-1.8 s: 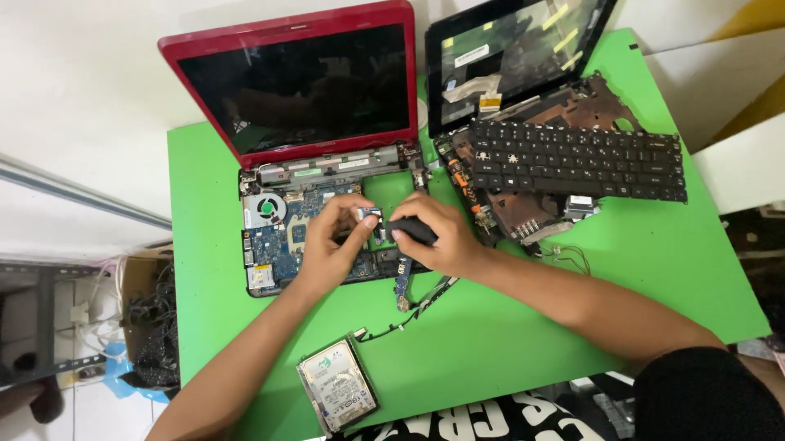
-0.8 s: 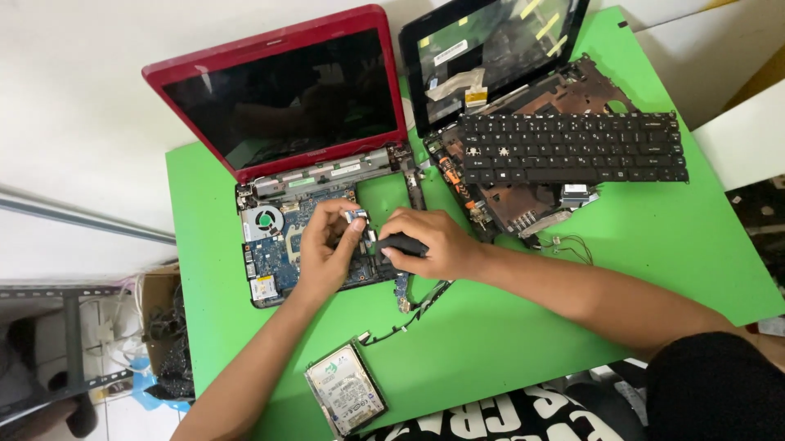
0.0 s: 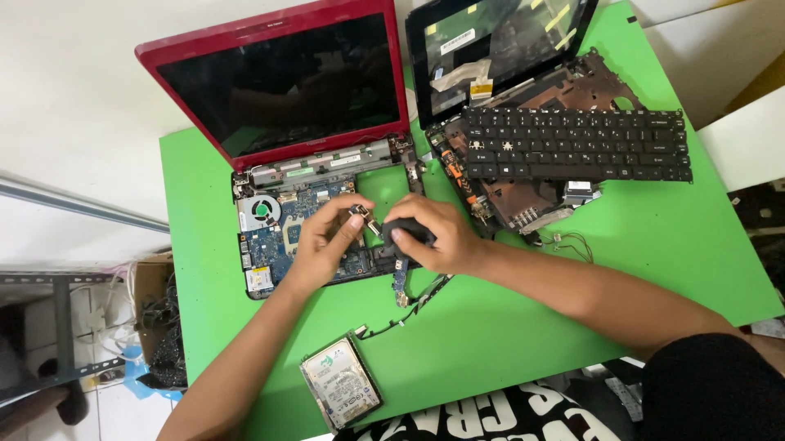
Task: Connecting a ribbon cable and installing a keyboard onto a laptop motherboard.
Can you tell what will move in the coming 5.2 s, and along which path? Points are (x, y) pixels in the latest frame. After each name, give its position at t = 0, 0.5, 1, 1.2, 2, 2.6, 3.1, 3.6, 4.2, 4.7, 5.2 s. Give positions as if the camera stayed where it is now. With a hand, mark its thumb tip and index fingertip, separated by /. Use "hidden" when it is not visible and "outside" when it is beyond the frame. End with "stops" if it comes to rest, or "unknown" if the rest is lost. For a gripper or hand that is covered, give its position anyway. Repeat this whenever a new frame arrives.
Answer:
black laptop keyboard: (575, 145) (575, 145) (575, 145) (575, 145) (553, 132) (489, 133) (438, 214) stops
small port circuit board: (363, 216) (365, 216) (372, 246) (404, 286) (439, 336) stops
black-handled tool: (407, 230) (406, 226) (424, 201) (471, 143) hidden hidden hidden (435, 222) (422, 243) (424, 233) (442, 208)
left hand: (356, 219)/(366, 205) (359, 219)/(369, 206) (382, 252)/(394, 238) (408, 293)/(412, 288) (399, 266)/(413, 268) (392, 252)/(395, 239) (351, 216)/(395, 213) (334, 204)/(393, 207) (335, 198)/(397, 204) (374, 223)/(340, 188) (415, 280)/(397, 209)
right hand: (394, 229)/(385, 219) (394, 223)/(383, 214) (420, 194)/(407, 196) (473, 134)/(446, 141) (523, 180)/(517, 89) (436, 198)/(481, 58) (409, 271)/(364, 204) (429, 216)/(410, 200) (404, 239)/(398, 238) (406, 229)/(401, 227) (421, 206)/(413, 200)

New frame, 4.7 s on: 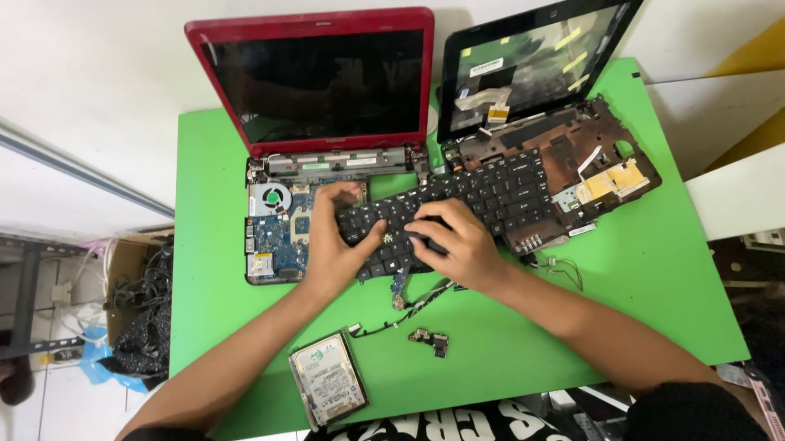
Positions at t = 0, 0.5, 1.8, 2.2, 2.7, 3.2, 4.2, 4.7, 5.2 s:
black laptop keyboard: (446, 214) (448, 217) (374, 238) (365, 240) (352, 245) (347, 234) (349, 235) (346, 233) (331, 237)
black-handled tool: (430, 238) (451, 216) (470, 201) (477, 195) (479, 194) (467, 204) (470, 208) (473, 209) (496, 207)
narrow orange circuit board: (448, 184) (448, 184) (448, 184) (448, 184) (448, 184) (448, 184) (448, 184) (448, 184) (450, 210)
left hand: (383, 222)/(356, 184) (415, 283)/(406, 212) (442, 266)/(442, 213) (430, 274)/(428, 218) (406, 279)/(413, 224) (422, 258)/(436, 218) (424, 255)/(437, 216) (420, 254)/(423, 214) (407, 241)/(405, 204)
right hand: (413, 232)/(409, 229) (431, 212)/(424, 205) (449, 200)/(442, 175) (459, 192)/(451, 177) (454, 192)/(450, 169) (457, 207)/(440, 189) (450, 198)/(445, 189) (459, 193)/(442, 190) (465, 208)/(447, 199)

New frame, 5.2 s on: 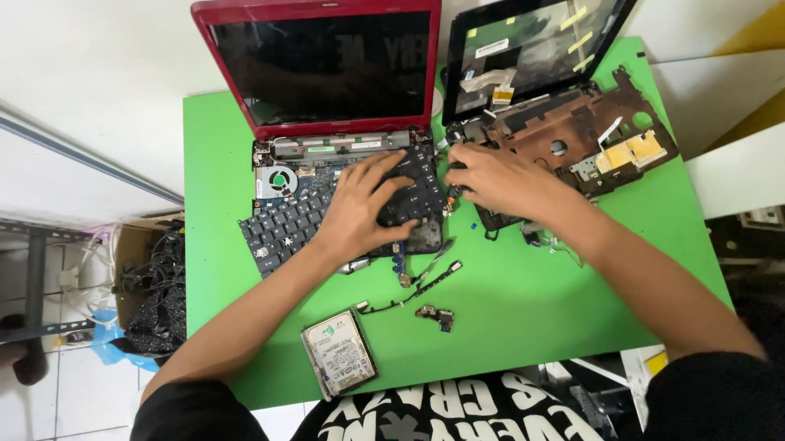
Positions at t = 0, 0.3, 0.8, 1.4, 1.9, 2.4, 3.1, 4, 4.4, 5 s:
black-handled tool: (501, 188) (514, 187) (538, 283) (455, 162) (457, 175) (452, 185) (452, 181) (454, 193) (444, 171) (432, 168)
narrow orange circuit board: (455, 190) (489, 202) (506, 282) (505, 274) stops
left hand: (414, 220)/(412, 184) (415, 223)/(414, 187) (419, 238)/(419, 193) (420, 244)/(423, 197) (419, 239)/(423, 194) (418, 235)/(421, 195) (420, 238)/(421, 201) (420, 237)/(420, 200) stops
right hand: (470, 189)/(452, 180) (520, 205)/(501, 192) (525, 284)/(507, 275) (439, 170)/(431, 149) (438, 173)/(431, 165) (438, 175)/(430, 171) (439, 173)/(430, 171) (447, 184)/(426, 177) (445, 169)/(434, 156) (445, 168)/(431, 155)

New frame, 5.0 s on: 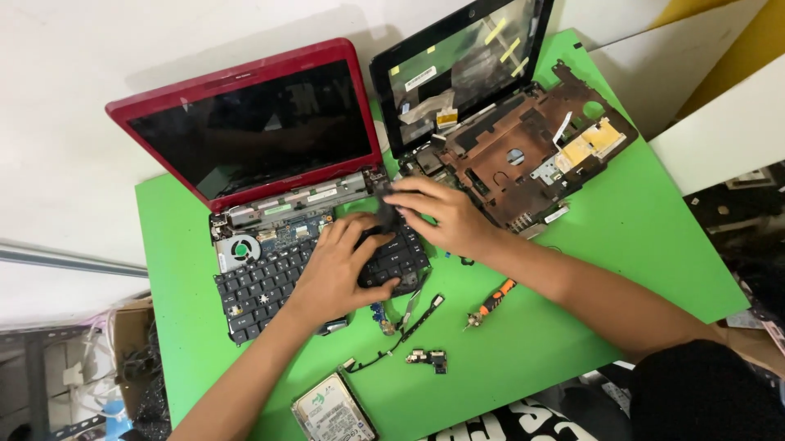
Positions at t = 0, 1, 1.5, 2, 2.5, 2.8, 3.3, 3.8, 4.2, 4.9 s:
black-handled tool: (390, 211) (414, 224) (416, 219) (416, 220) (415, 228) (414, 225) (414, 231) stops
right hand: (403, 207)/(386, 198) (397, 216)/(392, 214) (401, 208)/(393, 205) (402, 210)/(395, 210) (399, 218)/(392, 219) (402, 213)/(393, 216) (401, 222)/(398, 227) (402, 225)/(401, 229) stops

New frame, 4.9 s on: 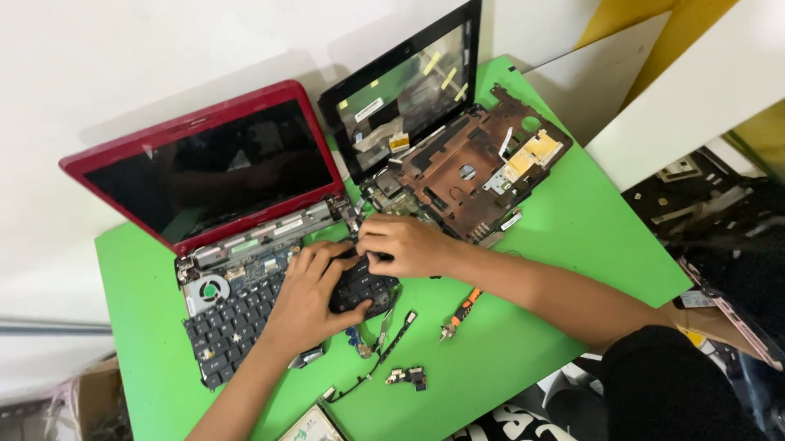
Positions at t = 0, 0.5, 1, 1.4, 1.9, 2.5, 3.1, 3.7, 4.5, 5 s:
black-handled tool: (380, 256) (380, 253) (384, 261) (384, 267) (382, 279) (375, 288) (386, 271) (385, 265) (376, 260) (376, 251)
right hand: (369, 249)/(366, 255) (367, 246)/(363, 252) (371, 261)/(367, 265) (371, 267)/(366, 271) (376, 282)/(374, 287) (365, 290)/(360, 294) (384, 275)/(366, 273) (380, 271)/(365, 266) (357, 257)/(352, 257) (359, 242)/(350, 242)

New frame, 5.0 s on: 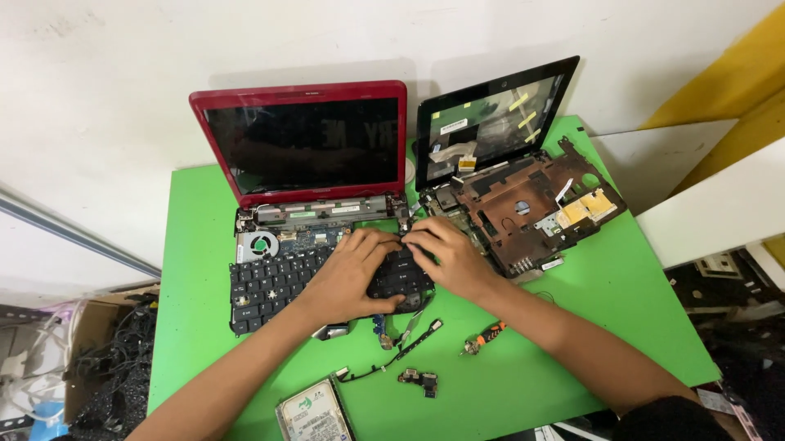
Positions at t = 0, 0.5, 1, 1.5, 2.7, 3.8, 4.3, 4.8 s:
black-handled tool: (427, 255) (431, 251) (433, 250) (426, 255) (420, 258) (420, 261) (417, 274) (418, 269)
left hand: (400, 299)/(399, 254) (400, 298)/(396, 254) (402, 305)/(402, 259) (398, 305)/(391, 264) (400, 302)/(388, 269) (399, 303)/(395, 254) (399, 303)/(398, 248) (399, 303)/(397, 243)
right hand: (413, 242)/(406, 239) (418, 236)/(403, 234) (421, 234)/(407, 230) (408, 247)/(399, 240) (410, 254)/(397, 247) (404, 256)/(402, 255) (403, 274)/(394, 270) (403, 266)/(398, 260)

